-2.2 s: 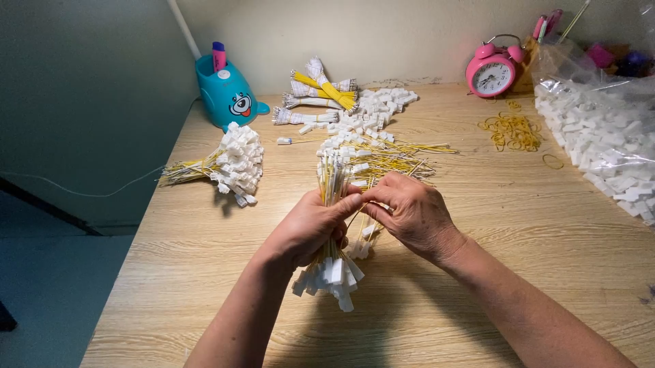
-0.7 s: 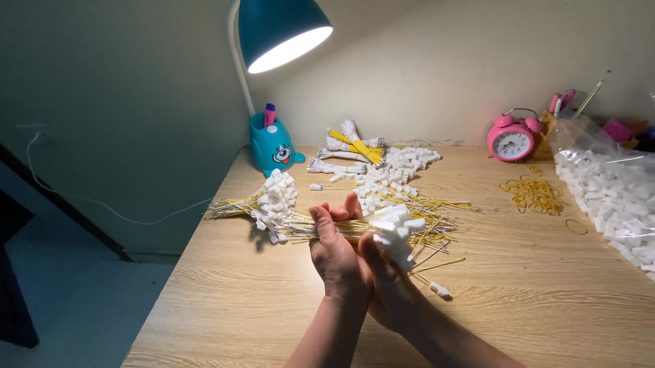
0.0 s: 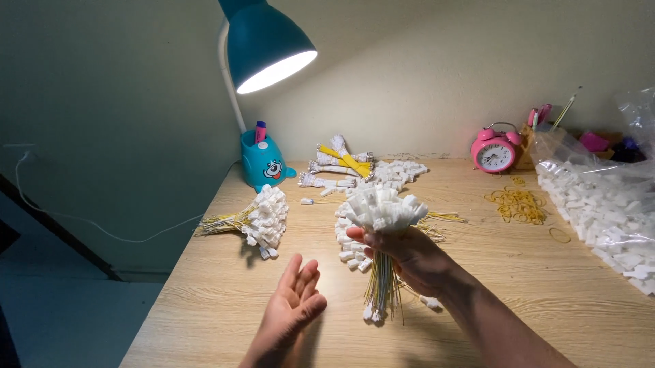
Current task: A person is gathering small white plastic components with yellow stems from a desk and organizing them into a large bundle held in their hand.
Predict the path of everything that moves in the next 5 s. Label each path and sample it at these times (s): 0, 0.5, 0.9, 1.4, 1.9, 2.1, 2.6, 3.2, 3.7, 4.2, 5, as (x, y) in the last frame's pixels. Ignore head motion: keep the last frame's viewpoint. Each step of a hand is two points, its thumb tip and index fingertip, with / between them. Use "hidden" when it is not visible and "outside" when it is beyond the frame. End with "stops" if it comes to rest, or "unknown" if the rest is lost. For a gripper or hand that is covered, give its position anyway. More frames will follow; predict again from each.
large bundle of yellow wires with white connectors: (383, 245) (361, 251) (338, 241) (345, 262) (350, 268) (349, 273) (352, 278) (346, 267) (346, 270) (344, 274) (342, 273)
left hand: (321, 299)/(298, 259) (381, 270)/(371, 239) (349, 255)/(360, 223) (366, 258)/(375, 257) (367, 258)/(379, 259) (357, 259)/(375, 265) (386, 291)/(380, 292) (377, 268)/(366, 264) (380, 268)/(372, 274) (362, 270)/(365, 285) (354, 278)/(363, 285)
right hand: (368, 238)/(355, 232) (340, 241)/(336, 260) (352, 242)/(361, 216) (335, 188)/(318, 196) (344, 185)/(329, 183) (340, 235)/(325, 231) (341, 280)/(310, 244) (339, 252)/(336, 238) (341, 254)/(331, 229) (350, 281)/(320, 231) (361, 251)/(340, 217)

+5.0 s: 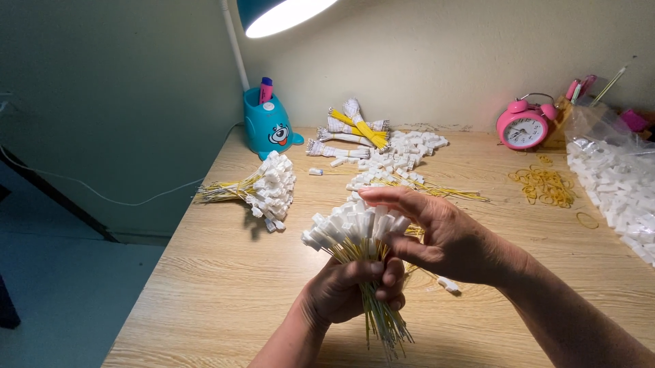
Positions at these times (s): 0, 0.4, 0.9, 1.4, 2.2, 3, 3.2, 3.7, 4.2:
left hand: (380, 268)/(388, 274) (374, 262)/(386, 268) (377, 265)/(379, 281) (355, 259)/(373, 265) (378, 262)/(384, 283) (369, 251)/(406, 262) (371, 254)/(390, 265) (381, 264)/(378, 284) (374, 259)/(387, 275)
right hand: (388, 238)/(365, 197) (379, 246)/(367, 225) (374, 230)/(368, 224) (388, 242)/(369, 208) (387, 224)/(377, 211) (377, 244)/(367, 220) (376, 246)/(370, 223) (374, 227)/(364, 207) (387, 228)/(374, 218)

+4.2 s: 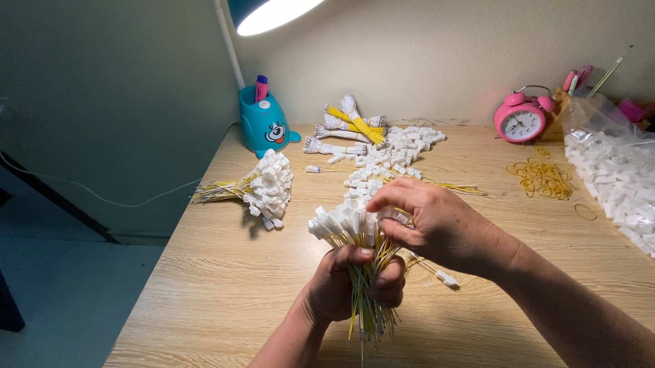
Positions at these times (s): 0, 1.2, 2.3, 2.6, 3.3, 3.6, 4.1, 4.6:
left hand: (369, 255)/(382, 270) (391, 252)/(378, 265) (356, 264)/(353, 267) (398, 243)/(396, 242) (399, 259)/(399, 251) (384, 237)/(406, 256) (397, 247)/(407, 260) (391, 240)/(400, 256)
right hand: (382, 224)/(369, 213) (371, 219)/(354, 211) (373, 253)/(368, 259) (375, 252)/(370, 243) (367, 241)/(360, 234) (385, 173)/(351, 166) (331, 227)/(337, 239) (315, 232)/(346, 240)

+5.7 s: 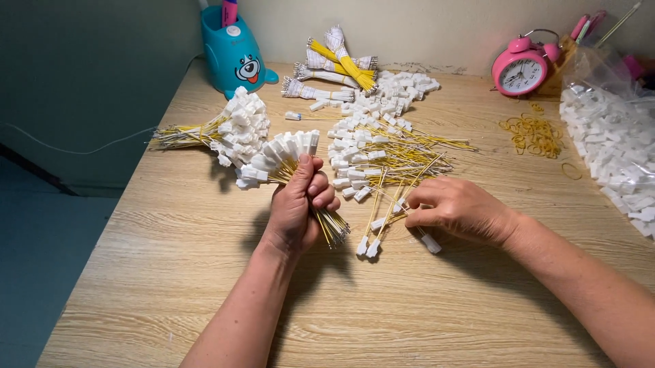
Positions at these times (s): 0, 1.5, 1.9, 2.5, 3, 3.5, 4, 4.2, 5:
large bundle of yellow wires with white connectors: (293, 180) (290, 178) (287, 175) (305, 179) (309, 181) (311, 180) (312, 179) (306, 174) (303, 176)
small bunch of yellow wires with white connectors: (375, 227) (362, 220) (371, 210) (341, 187) (342, 183) (341, 176) hidden hidden hidden
few yellow wires with white connectors: (423, 235) hidden hidden (388, 223) stops
left hand: (304, 157)/(320, 162) (300, 154)/(316, 160) (300, 153)/(316, 158) (317, 164)/(345, 160) (325, 152)/(342, 155) (327, 153)/(346, 149) (318, 157)/(342, 163) (308, 156)/(333, 162) (316, 158)/(330, 164)
right hand: (412, 216)/(409, 222) (364, 205)/(379, 206) (370, 195)/(382, 193) (323, 180)/(324, 180) (328, 176)/(331, 174) (327, 171)/(324, 166) (352, 158)/(344, 169) (392, 167)/(384, 171) (388, 220)/(399, 219)

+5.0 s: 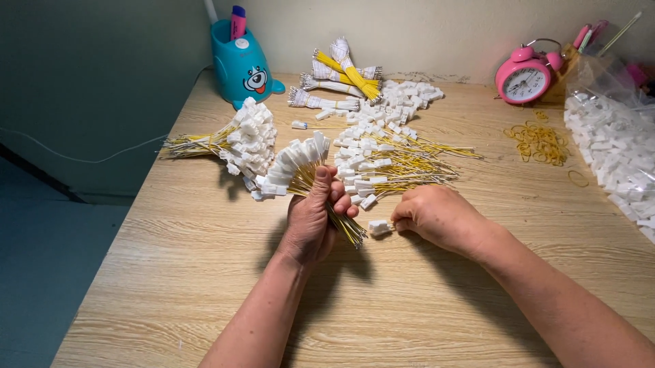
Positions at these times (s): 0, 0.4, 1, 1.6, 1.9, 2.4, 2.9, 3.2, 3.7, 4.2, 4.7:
large bundle of yellow wires with white connectors: (309, 184) (314, 186) (324, 187) (331, 189) (313, 180) (313, 182) (316, 182) (312, 183) (319, 190) (322, 192) (329, 193)
few yellow wires with white connectors: (391, 226) (395, 202) (347, 186) hidden hidden hidden hidden hidden hidden hidden hidden
small bunch of yellow and white connector wires: hidden hidden hidden hidden (387, 188) (383, 189) (395, 173) (389, 172) (366, 185) (370, 190) (381, 193)
left hand: (322, 166)/(336, 172) (338, 172)/(343, 173) (364, 206)/(374, 177) (363, 180)/(364, 175) (334, 171)/(339, 165) (335, 172)/(339, 166) (337, 173)/(342, 167) (336, 174)/(340, 166) (362, 180)/(351, 166) (364, 181)/(360, 178) (364, 186)/(366, 181)
right hand: (393, 228)/(404, 226) (392, 201)/(394, 212) (333, 181)/(339, 186) (351, 169)/(352, 174) (398, 184)/(392, 182) (392, 186)/(402, 186) (409, 166)/(407, 168) (406, 166)/(400, 170) (378, 189)/(375, 190) (368, 184)/(362, 180) (379, 196)/(375, 201)

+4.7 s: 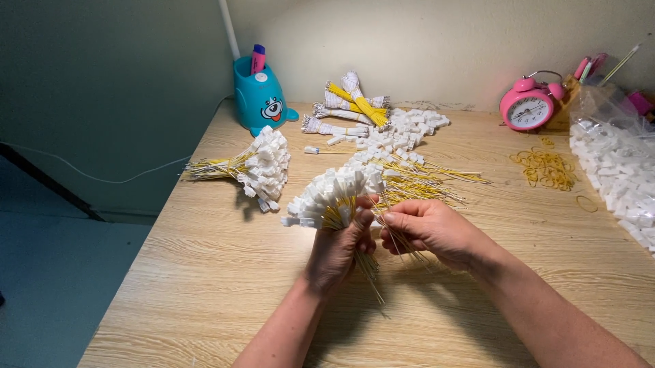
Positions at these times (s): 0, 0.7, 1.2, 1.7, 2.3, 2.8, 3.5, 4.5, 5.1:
large bundle of yellow wires with white connectors: (337, 215) (325, 212) (328, 215) (338, 217) (342, 219) (345, 218) (348, 218) (294, 199) (302, 202)
small bunch of yellow and white connector wires: (387, 215) (386, 228) (385, 206) (368, 219) hidden hidden hidden hidden hidden
few yellow wires with white connectors: hidden hidden hidden hidden hidden hidden hidden (390, 235) (395, 216)
left hand: (370, 208)/(372, 203) (358, 199)/(354, 196) (357, 203)/(351, 184) (366, 207)/(376, 203) (375, 211)/(374, 228) (386, 205)/(382, 219) (391, 208)/(380, 222) (308, 184)/(319, 194) (316, 184)/(326, 194)
right hand: (385, 217)/(381, 222) (386, 229)/(380, 237) (383, 212)/(376, 218) (364, 220)/(356, 225) (356, 214)/(359, 213) (353, 214)/(363, 214) (355, 194)/(367, 195) (398, 222)/(397, 216) (400, 216)/(402, 220)

